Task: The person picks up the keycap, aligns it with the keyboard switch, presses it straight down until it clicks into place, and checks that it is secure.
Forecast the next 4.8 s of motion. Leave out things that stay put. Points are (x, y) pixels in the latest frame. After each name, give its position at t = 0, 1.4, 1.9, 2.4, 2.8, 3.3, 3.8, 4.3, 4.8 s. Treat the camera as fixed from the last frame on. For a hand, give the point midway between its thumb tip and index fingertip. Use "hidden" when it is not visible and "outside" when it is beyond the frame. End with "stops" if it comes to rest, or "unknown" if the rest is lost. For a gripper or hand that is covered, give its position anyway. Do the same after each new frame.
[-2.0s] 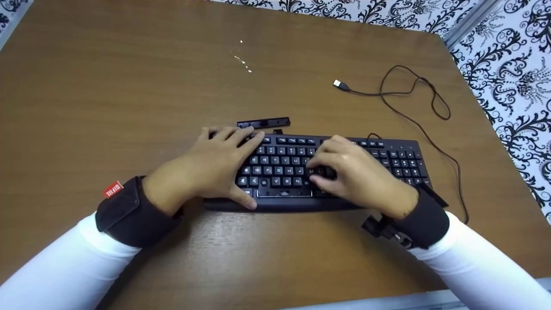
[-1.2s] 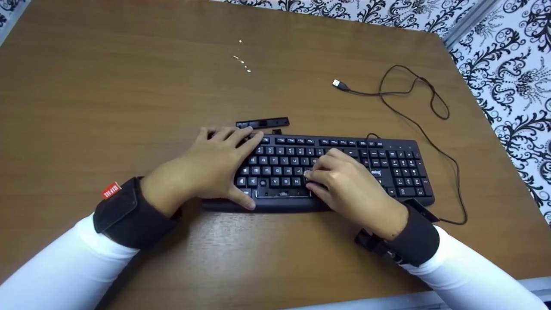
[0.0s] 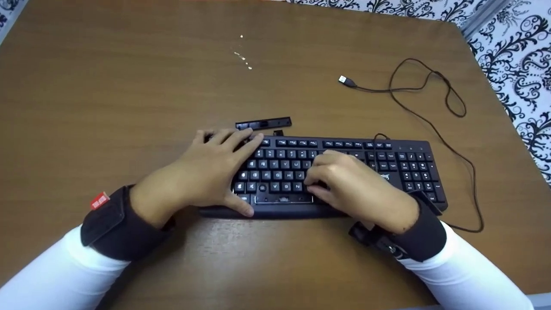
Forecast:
small black keycap: (308, 187) hidden (321, 189) stops
right hand: (310, 190) (300, 182) (307, 179) (307, 180) (307, 183) (299, 159) (276, 138) (282, 136) (286, 132)

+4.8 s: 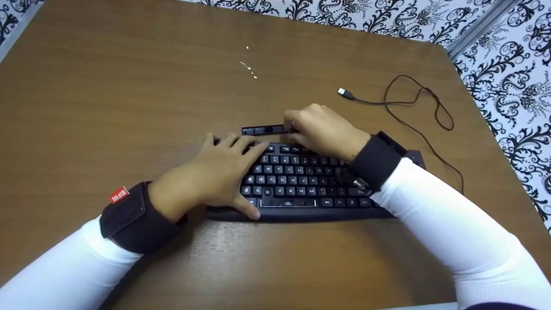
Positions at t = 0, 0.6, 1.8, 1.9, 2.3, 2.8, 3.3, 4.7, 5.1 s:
small black keycap: (290, 135) (290, 159) (287, 169) (287, 169) (286, 172) (284, 169) (281, 181) (267, 192) (267, 192)
right hand: (289, 137) (291, 163) (287, 173) (286, 172) (282, 177) (283, 171) (281, 184) (268, 196) (269, 196)

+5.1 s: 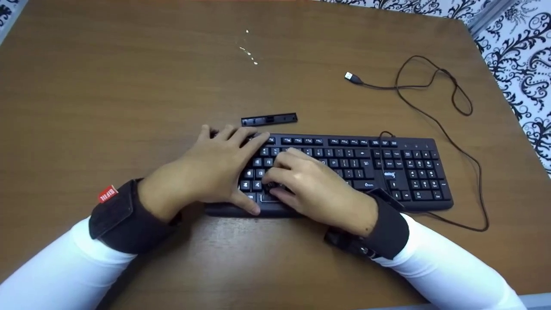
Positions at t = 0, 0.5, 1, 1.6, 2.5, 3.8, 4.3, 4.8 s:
right hand: (269, 190) (265, 195) (268, 191) (268, 191) (270, 192) (271, 198) (285, 187) (308, 174)

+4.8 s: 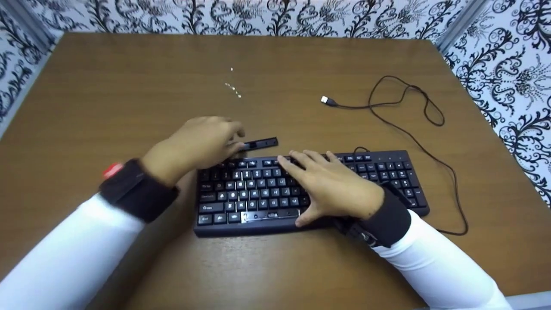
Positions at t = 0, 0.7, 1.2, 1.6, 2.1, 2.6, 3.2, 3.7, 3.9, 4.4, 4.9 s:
long black spacebar keycap: (254, 145) (258, 144) (257, 144) (262, 143) (264, 145) stops
left hand: (245, 145) (253, 141) (253, 142) (257, 141) (262, 143) (268, 149) stops

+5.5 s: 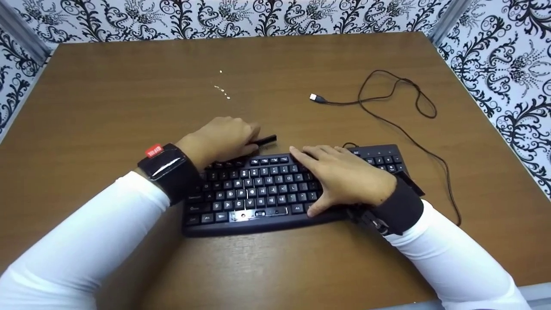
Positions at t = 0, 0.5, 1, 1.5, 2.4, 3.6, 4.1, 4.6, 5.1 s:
long black spacebar keycap: (256, 143) (251, 151) (257, 181) (265, 207) (265, 211) stops
left hand: (254, 149) (250, 156) (258, 185) (267, 211) (262, 217) (265, 218) (265, 219) (265, 218) (261, 214)

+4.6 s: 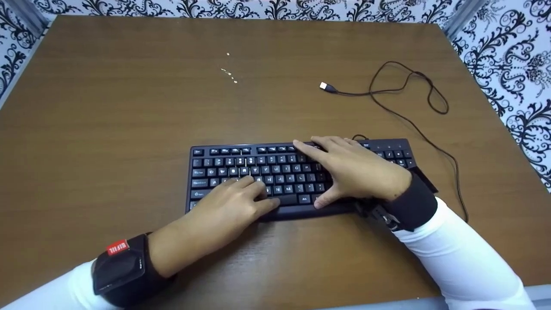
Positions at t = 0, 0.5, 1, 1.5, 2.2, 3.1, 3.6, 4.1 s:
left hand: (271, 207) (267, 203) (266, 204) (269, 203) (273, 206) (270, 206) (255, 202) (257, 207)

